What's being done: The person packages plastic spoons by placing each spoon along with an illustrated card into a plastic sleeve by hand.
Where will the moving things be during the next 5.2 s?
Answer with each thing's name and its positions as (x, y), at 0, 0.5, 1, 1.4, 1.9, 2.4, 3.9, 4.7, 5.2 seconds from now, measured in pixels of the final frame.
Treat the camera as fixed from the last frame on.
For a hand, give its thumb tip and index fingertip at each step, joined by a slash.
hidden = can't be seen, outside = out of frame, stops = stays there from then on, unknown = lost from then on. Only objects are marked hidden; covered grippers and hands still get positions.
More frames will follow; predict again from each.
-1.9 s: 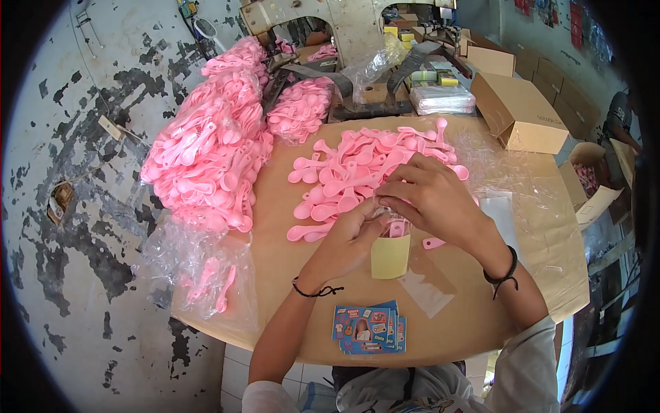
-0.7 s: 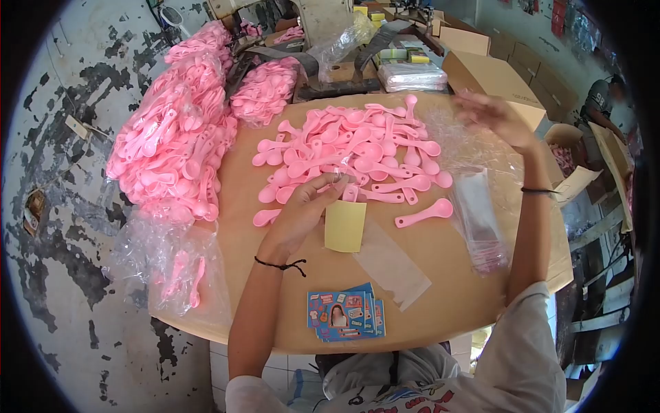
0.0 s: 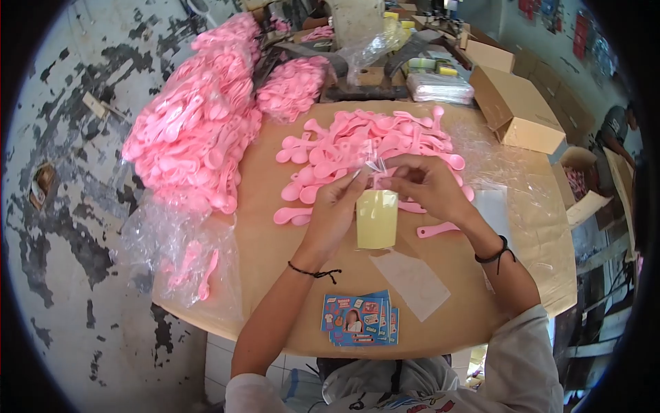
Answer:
spoon packet with yellow-backed card: (376, 213) (376, 216) (376, 228) (378, 223) (379, 219) (393, 226) hidden hidden hidden
clear plastic sleeve: (411, 284) (411, 284) (411, 284) (411, 284) (411, 284) (411, 284) (433, 222) (314, 174) (269, 167)
blue illustrated card: (354, 316) (354, 316) (354, 316) (354, 316) (354, 316) (354, 316) (354, 316) (349, 313) (396, 162)
left hand: (364, 174)/(376, 171) (368, 186)/(377, 177) (360, 203)/(373, 199) (372, 212)/(352, 205) (370, 219)/(350, 204) (387, 233)/(375, 211) (423, 246)/(406, 247) (332, 162)/(338, 151) (316, 155)/(322, 147)
right hand: (387, 183)/(382, 176) (393, 185)/(381, 173) (406, 200)/(392, 199) (410, 189)/(401, 188) (411, 193)/(405, 190) (532, 219)/(526, 191) (559, 308)/(559, 296) (354, 316)/(357, 295) (399, 176)/(396, 176)

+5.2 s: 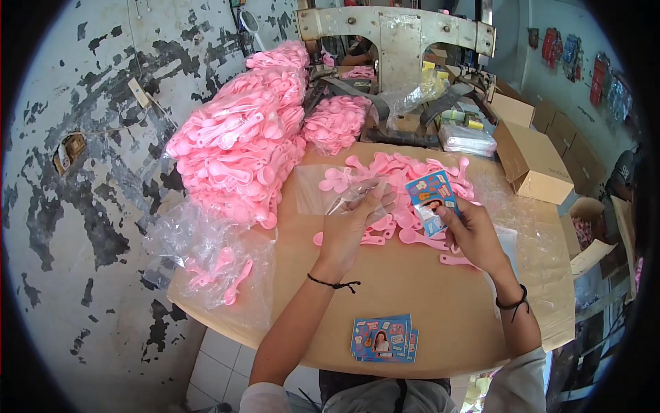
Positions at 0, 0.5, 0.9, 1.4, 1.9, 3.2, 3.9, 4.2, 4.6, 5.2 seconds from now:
clear plastic sleeve: (334, 191) (344, 189) (373, 191) (376, 204) (328, 188) (341, 190) (354, 181) (353, 183) (370, 200) (349, 199)
blue illustrated card: (433, 202) (442, 180) (415, 221) (417, 196) (418, 198) (428, 201) (415, 218) (413, 215) (397, 209) (344, 201)
left hand: (377, 187)/(377, 182) (366, 184)/(367, 176) (391, 196)/(390, 186) (396, 203)/(396, 189) (356, 181)/(364, 177) (372, 185)/(376, 177) (386, 192)/(390, 186) (387, 195)/(394, 188) (397, 197)/(401, 188) (380, 203)/(373, 172)
right hand: (437, 213)/(433, 213) (446, 191)/(444, 190) (421, 224)/(418, 219) (436, 214)/(419, 198) (426, 207)/(419, 207) (434, 205)/(425, 201) (425, 222)/(422, 221) (424, 220)/(418, 220) (416, 212)/(410, 211) (427, 242)/(426, 234)

